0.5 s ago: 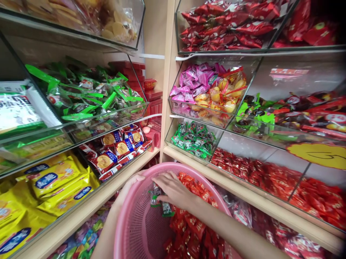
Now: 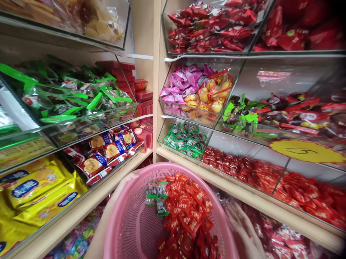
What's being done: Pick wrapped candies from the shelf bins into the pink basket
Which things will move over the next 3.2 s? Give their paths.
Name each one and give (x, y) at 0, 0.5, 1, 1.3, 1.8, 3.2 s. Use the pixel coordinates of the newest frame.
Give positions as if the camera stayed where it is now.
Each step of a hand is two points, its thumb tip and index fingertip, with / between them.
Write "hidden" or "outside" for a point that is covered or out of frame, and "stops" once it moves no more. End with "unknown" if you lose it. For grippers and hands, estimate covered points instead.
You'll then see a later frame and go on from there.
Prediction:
pink plastic basket: hidden (167, 223) (164, 214) (164, 214) (165, 220) (164, 221)
right hand: (232, 216)/(234, 202) (224, 220)/(224, 208) (223, 213)/(224, 199) (192, 159)/(186, 156) (183, 148)/(179, 143) (152, 209)/(144, 202)

